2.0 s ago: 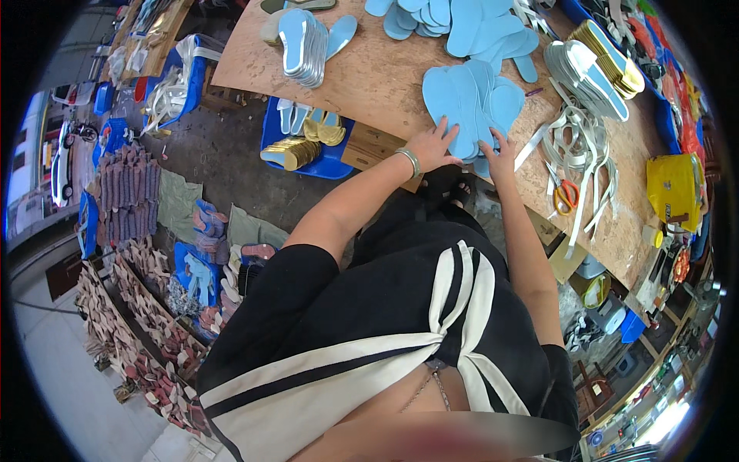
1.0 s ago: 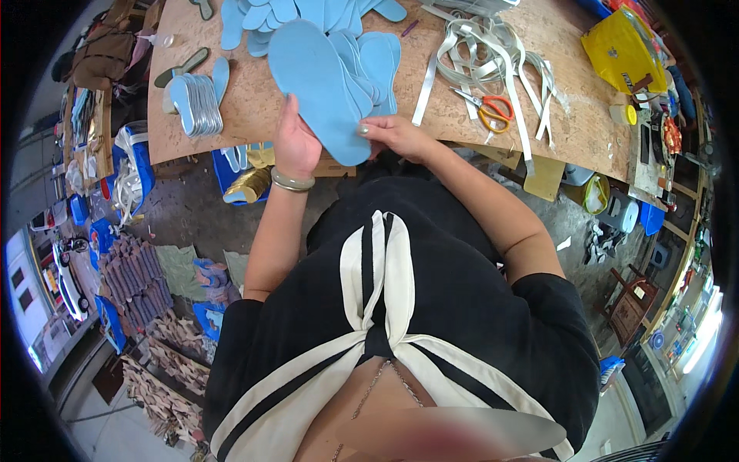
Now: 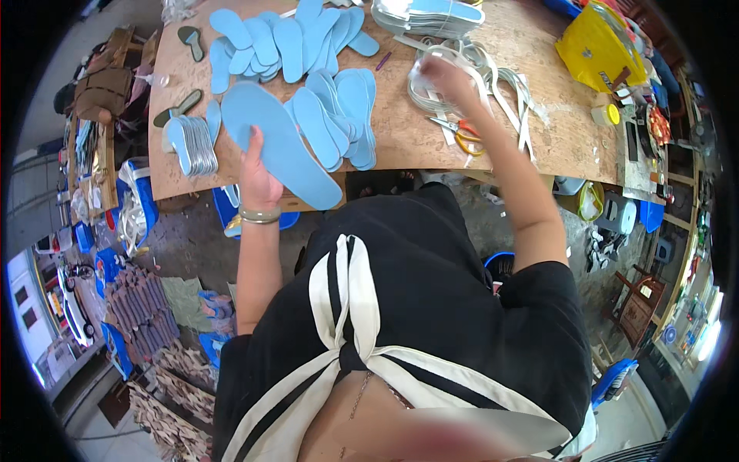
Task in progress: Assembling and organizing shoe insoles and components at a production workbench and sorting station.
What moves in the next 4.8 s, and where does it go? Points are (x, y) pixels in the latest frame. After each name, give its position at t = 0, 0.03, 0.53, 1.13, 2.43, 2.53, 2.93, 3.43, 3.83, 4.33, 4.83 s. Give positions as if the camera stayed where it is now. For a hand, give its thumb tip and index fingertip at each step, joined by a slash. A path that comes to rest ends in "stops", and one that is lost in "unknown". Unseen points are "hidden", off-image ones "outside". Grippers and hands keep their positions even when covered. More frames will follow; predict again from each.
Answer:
light blue insole: (278, 143) (283, 136) (372, 85) (325, 114) (319, 95) (308, 94) (264, 105) (297, 111) (299, 110) (237, 113) (207, 129)
silver edging strip: (430, 72) (462, 56) (441, 74) (375, 138) (347, 80) (374, 179) (290, 97) (314, 111) (313, 134) (254, 121) (230, 142)
left hand: (255, 126)/(273, 113) (257, 118)/(275, 106) (342, 55)/(362, 43) (279, 102)/(297, 78) (307, 111)/(340, 74) (275, 100)/(317, 55) (237, 113)/(275, 63) (277, 106)/(303, 78) (280, 113)/(307, 98) (240, 122)/(262, 95) (196, 146)/(217, 108)
right hand: (437, 83)/(431, 76) (459, 53)/(454, 43) unknown

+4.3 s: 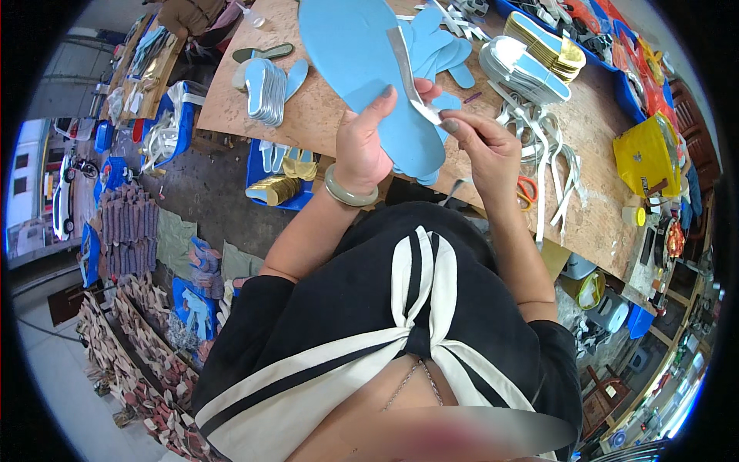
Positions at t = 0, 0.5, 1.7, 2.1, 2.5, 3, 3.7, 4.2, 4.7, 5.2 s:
light blue insole: (372, 79) (351, 75) (465, 126) (473, 153) (464, 139) (451, 135) (433, 116) (412, 106) (426, 104) (456, 102)
silver edging strip: (413, 92) (403, 97) (487, 127) (522, 119) (494, 61) (443, 39) (405, 34) (384, 34) (396, 25) (437, 25)
left hand: (390, 86)/(413, 76) (357, 81)/(387, 63) (455, 136)/(443, 127) (506, 160)/(506, 148) (483, 104)/(497, 107) (456, 80)/(473, 66) (467, 99)/(463, 68) (434, 86)/(440, 76) (452, 82)/(464, 77) (486, 88)/(488, 82)
right hand: (452, 124)/(445, 111) (442, 146)/(438, 137) (504, 115)/(491, 94) (552, 117)/(559, 103) (532, 99)/(526, 83) (472, 123)/(473, 108) (467, 121)/(464, 111) (480, 123)/(475, 114) (499, 127)/(492, 117) (496, 127)/(493, 122)

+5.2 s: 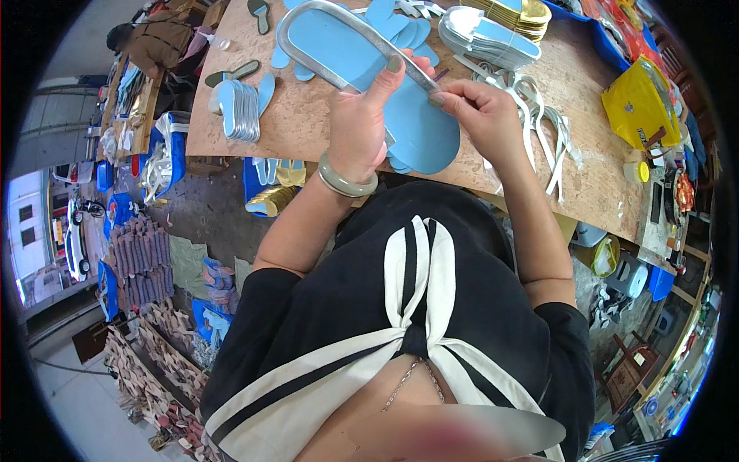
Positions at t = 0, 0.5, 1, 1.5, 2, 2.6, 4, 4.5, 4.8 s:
light blue insole: (374, 84) (371, 78) (374, 75) (362, 104) (365, 97) (391, 121) (380, 90) (371, 102) (351, 81)
silver edging strip: (341, 14) (359, 27) (386, 56) (360, 68) (355, 63) (395, 118) (375, 37) (396, 64) (365, 43)
orange-handled scissors: (460, 189) (460, 189) (460, 189) (495, 150) (492, 175) (431, 134) (492, 154) stops
short silver edging strip: hidden hidden (428, 89) (427, 128) stops
left hand: (399, 61)/(409, 54) (402, 87)/(421, 65) (390, 98)/(402, 84) (376, 117)/(380, 103) (386, 107)/(390, 98) (390, 120)/(397, 102) (388, 94)/(402, 90) (357, 31)/(381, 56) (322, 22)/(350, 42)
right hand: (436, 99)/(436, 94) (426, 88)/(419, 90) (422, 75)/(411, 67) (505, 169)/(506, 157) (497, 198)/(496, 178) (414, 153)/(420, 139) (409, 104)/(400, 121) (388, 35)/(379, 39) (364, 104)/(368, 68)

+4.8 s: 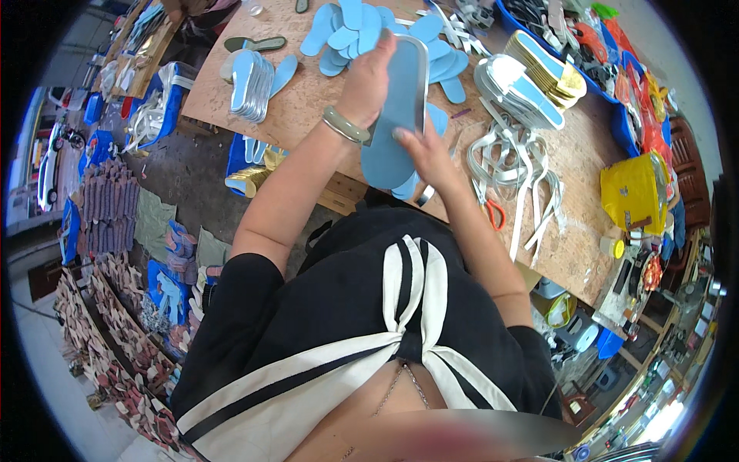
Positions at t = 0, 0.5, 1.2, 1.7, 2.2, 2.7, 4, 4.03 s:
light blue insole: (398, 112) (412, 108) (346, 109) (307, 115) stops
silver edging strip: (421, 75) (399, 96) (336, 106) (328, 87) stops
light blue insole: (385, 127) (385, 127) (385, 127) (385, 127) (377, 133) (373, 133) (455, 130) (452, 123)
short silver edging strip: (443, 164) (443, 164) (443, 164) (443, 164) (458, 156) (445, 188) (457, 132) (461, 135)
left hand: (389, 38)/(407, 68) (373, 53)/(418, 54) (350, 89)/(357, 82) (351, 116)/(333, 95) (387, 164)/(372, 148) (382, 158)/(369, 145) (412, 151)/(440, 150) (413, 137)/(441, 139)
right hand: (397, 134)/(410, 97) (407, 160)/(429, 118) (432, 159)/(450, 130) (431, 194)/(440, 192) (458, 187)/(455, 181) (448, 180)/(446, 175) (458, 123)/(445, 117) (459, 119)/(447, 113)

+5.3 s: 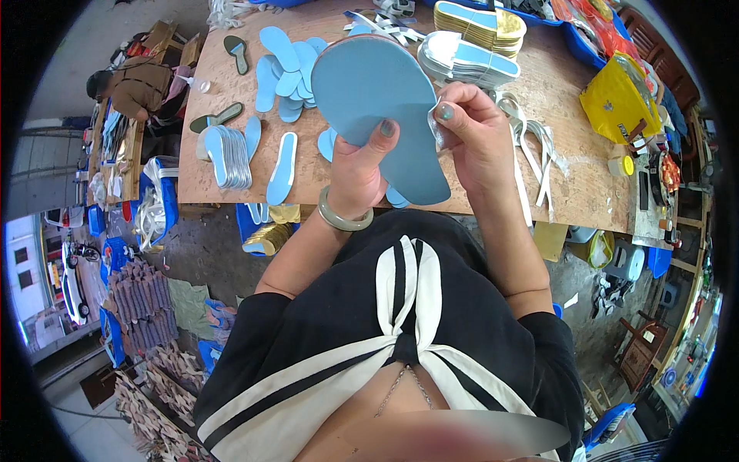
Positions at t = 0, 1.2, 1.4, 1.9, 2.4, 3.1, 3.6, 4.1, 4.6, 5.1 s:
light blue insole: (382, 115) (328, 130) (336, 131) (386, 128) (348, 99) (327, 101) (303, 153) (398, 146) (396, 149) (367, 133)
short silver edging strip: (439, 129) (386, 114) (392, 120) (413, 158) (393, 100) (370, 96) (395, 104) (422, 114) (425, 83) (339, 52)
left hand: (386, 123)/(391, 95) (322, 130)/(366, 87) (338, 127)/(375, 94) (381, 108)/(398, 99) (370, 105)/(390, 82) (379, 121)/(374, 104) (399, 140)/(395, 109) (404, 158)/(400, 146) (420, 115)/(425, 110) (340, 80)/(365, 65)
right hand: (441, 107)/(435, 100) (405, 142)/(396, 136) (397, 153)/(401, 146) (411, 104)/(409, 122) (427, 129)/(422, 113) (403, 153)/(402, 145) (404, 141)/(402, 133) (442, 86)/(439, 69) (453, 80)/(455, 68) (396, 109)/(392, 95)

